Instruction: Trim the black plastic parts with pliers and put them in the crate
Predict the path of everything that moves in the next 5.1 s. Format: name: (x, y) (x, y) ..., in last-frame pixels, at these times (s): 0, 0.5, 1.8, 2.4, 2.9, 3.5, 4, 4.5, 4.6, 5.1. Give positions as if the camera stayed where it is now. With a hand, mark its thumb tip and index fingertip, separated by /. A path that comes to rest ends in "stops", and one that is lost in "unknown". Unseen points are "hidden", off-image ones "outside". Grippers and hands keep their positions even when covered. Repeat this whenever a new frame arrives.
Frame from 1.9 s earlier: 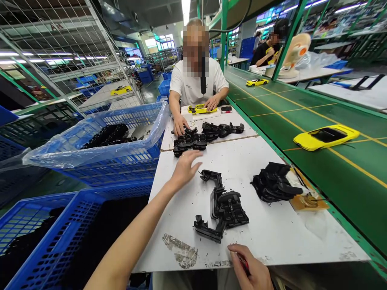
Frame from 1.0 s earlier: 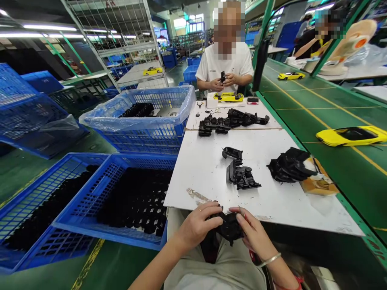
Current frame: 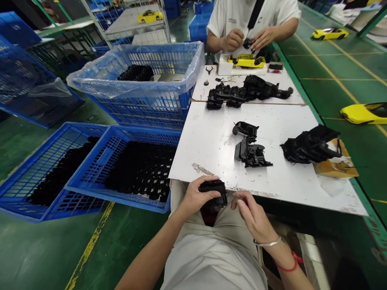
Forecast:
left hand: (221, 193)/(218, 180) (225, 200)/(224, 186) (224, 201)/(225, 188) (225, 202)/(226, 189) stops
right hand: (238, 200)/(233, 196) (233, 198)/(235, 204) (229, 200)/(233, 203) (228, 201)/(232, 203) (228, 201)/(235, 204) (228, 201)/(235, 204) (227, 201)/(232, 205) (235, 205)/(240, 210) stops

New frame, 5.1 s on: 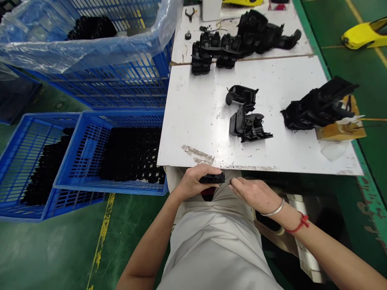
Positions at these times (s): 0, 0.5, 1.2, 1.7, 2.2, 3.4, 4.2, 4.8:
red-handled pliers: (230, 182) (227, 179) (228, 182) (237, 181) hidden (225, 174) (222, 172) (220, 172)
black plastic part: (212, 178) (212, 178) (211, 178) (212, 181) (216, 193) (207, 172) stops
left hand: (219, 186)/(221, 173) (219, 186)/(220, 172) (218, 187)/(219, 172) (219, 187)/(218, 174) (217, 208)/(213, 181) (215, 181)/(212, 168) stops
right hand: (230, 186)/(236, 189) (228, 183)/(232, 186) (229, 184)/(233, 189) (227, 181)/(225, 182) unknown

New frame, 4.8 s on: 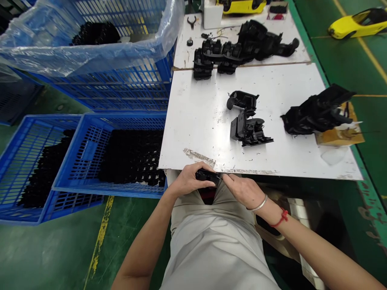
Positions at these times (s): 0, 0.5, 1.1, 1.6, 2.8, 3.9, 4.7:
right hand: (232, 181)/(225, 180) (229, 180)/(224, 180) (230, 181)/(224, 182) (229, 182)/(223, 181) (228, 182)/(223, 183) (223, 187)/(224, 190) (222, 187)/(226, 190)

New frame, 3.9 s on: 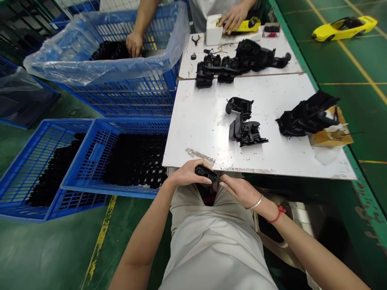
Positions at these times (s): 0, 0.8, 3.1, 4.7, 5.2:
red-handled pliers: (220, 179) (220, 177) hidden (245, 169) (246, 177)
black plastic part: (206, 173) (206, 173) (228, 61) (217, 63) (217, 63)
black plastic part: (245, 132) (245, 132) (245, 132) (220, 176) (221, 166)
left hand: (212, 182)/(211, 172) (211, 181)/(211, 172) (228, 61)/(237, 45) (218, 177)/(211, 159) unknown

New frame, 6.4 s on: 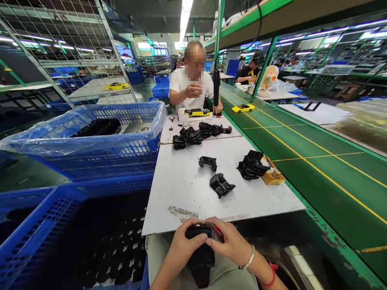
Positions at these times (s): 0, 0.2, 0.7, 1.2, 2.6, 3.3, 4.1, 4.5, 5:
red-handled pliers: (216, 232) (217, 231) (213, 228) (210, 229) stops
black plastic part: (200, 251) (200, 251) (196, 233) (198, 234) (198, 236) stops
right hand: (207, 243)/(201, 229) (207, 240)/(202, 224) (214, 230)/(213, 237) (208, 237)/(215, 240) stops

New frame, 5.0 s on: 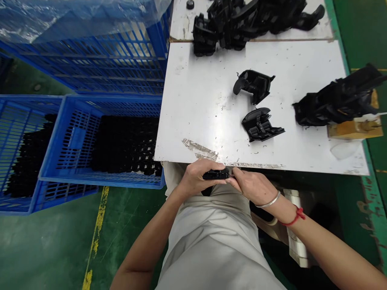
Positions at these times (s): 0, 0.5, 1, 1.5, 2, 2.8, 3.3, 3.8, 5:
red-handled pliers: (232, 172) (232, 172) (231, 173) (239, 174) (234, 178) (242, 174) (240, 186) (238, 180) (243, 171)
black plastic part: (216, 174) (217, 174) (216, 175) (217, 176) (217, 176) (216, 176) (220, 187) (221, 193) (213, 176)
left hand: (226, 183)/(223, 168) (226, 183)/(225, 170) (226, 183)/(224, 170) (226, 185)/(224, 172) (226, 185)/(225, 171) (226, 185)/(223, 170) (226, 189)/(224, 179) (220, 201)/(218, 181) (227, 190)/(219, 171)
right hand: (228, 179)/(234, 178) (227, 179)/(234, 179) (225, 179)/(231, 179) (236, 179)/(240, 184) (235, 182)/(238, 185) (241, 179)/(240, 183) (233, 184)/(228, 181) (228, 182)/(223, 176) (239, 179)/(233, 176)

